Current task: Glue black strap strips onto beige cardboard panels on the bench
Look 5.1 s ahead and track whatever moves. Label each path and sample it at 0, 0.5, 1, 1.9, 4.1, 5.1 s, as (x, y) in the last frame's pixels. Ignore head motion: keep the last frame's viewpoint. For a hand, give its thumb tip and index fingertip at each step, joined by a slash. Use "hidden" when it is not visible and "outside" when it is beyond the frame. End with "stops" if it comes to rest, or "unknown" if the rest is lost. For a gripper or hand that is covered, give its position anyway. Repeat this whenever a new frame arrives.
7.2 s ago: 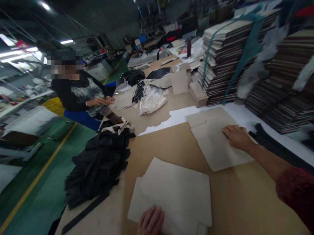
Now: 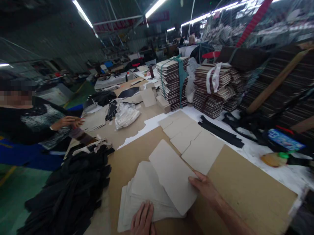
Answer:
beige cardboard panel: (173, 175) (224, 168) (220, 171) (219, 167) stops
beige cardboard panel: (149, 183) (149, 183) (149, 183) (153, 194) (259, 208) (234, 183)
right hand: (190, 177)/(185, 176) (230, 184)/(229, 182) (228, 189)/(229, 188) (170, 187)/(171, 175) (244, 179)/(238, 182) unknown

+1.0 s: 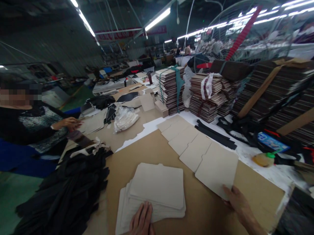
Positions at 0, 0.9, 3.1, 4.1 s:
beige cardboard panel: (157, 185) (155, 190) (252, 201) (230, 180)
right hand: (225, 186)/(226, 186) (170, 185)/(171, 174) (239, 176)/(234, 179) unknown

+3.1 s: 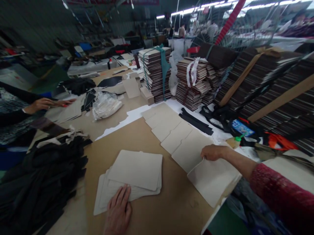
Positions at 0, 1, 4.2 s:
stack of beige cardboard panels: (130, 178) (130, 178) (107, 230)
beige cardboard panel: (213, 178) (200, 162) hidden
beige cardboard panel: (136, 169) hidden (121, 130)
left hand: (127, 202)/(130, 186) (127, 211)/(131, 191) outside

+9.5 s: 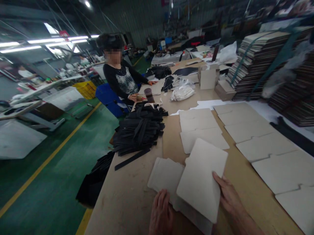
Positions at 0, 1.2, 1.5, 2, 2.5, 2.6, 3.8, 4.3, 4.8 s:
stack of beige cardboard panels: (169, 183) (182, 194) (179, 203) (176, 206) (171, 231) outside (167, 218) (167, 222) outside
beige cardboard panel: (202, 178) (211, 159) stops
beige cardboard panel: hidden (185, 197) (180, 207) (177, 209) outside outside (223, 191) (225, 187) (217, 182)
beige cardboard panel: hidden hidden hidden hidden hidden hidden (173, 226) (177, 228) outside
left hand: (165, 206)/(169, 195) (165, 208)/(169, 196) (161, 212)/(155, 200) (159, 215)/(154, 205) (156, 225)/(158, 219) (157, 234)/(161, 223) (157, 223)/(155, 217) (159, 221)/(157, 218) unknown
right hand: (211, 174)/(208, 173) (204, 188)/(207, 185) (193, 207)/(196, 205) (175, 177)/(180, 172) (173, 201)/(177, 196) (174, 208)/(176, 196) (228, 196)/(229, 195) (232, 197)/(230, 200) (182, 210)/(182, 201)

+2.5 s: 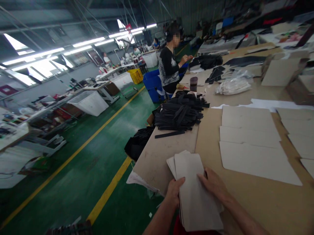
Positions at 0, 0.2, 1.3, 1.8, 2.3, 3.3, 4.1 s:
stack of beige cardboard panels: (194, 191) (195, 195) (191, 183) (191, 185) (194, 193) (189, 184) (190, 187)
beige cardboard panel: (197, 192) (198, 196) (261, 186) (265, 184) (255, 176) stops
beige cardboard panel: hidden hidden (201, 185) (203, 187) (202, 196) (280, 226) (276, 216)
right hand: (200, 174)/(203, 173) (200, 179)/(202, 173) (264, 195)/(266, 195) (269, 198)/(265, 200) (208, 182)/(208, 177) (276, 207)/(272, 207) (259, 193)/(253, 186)

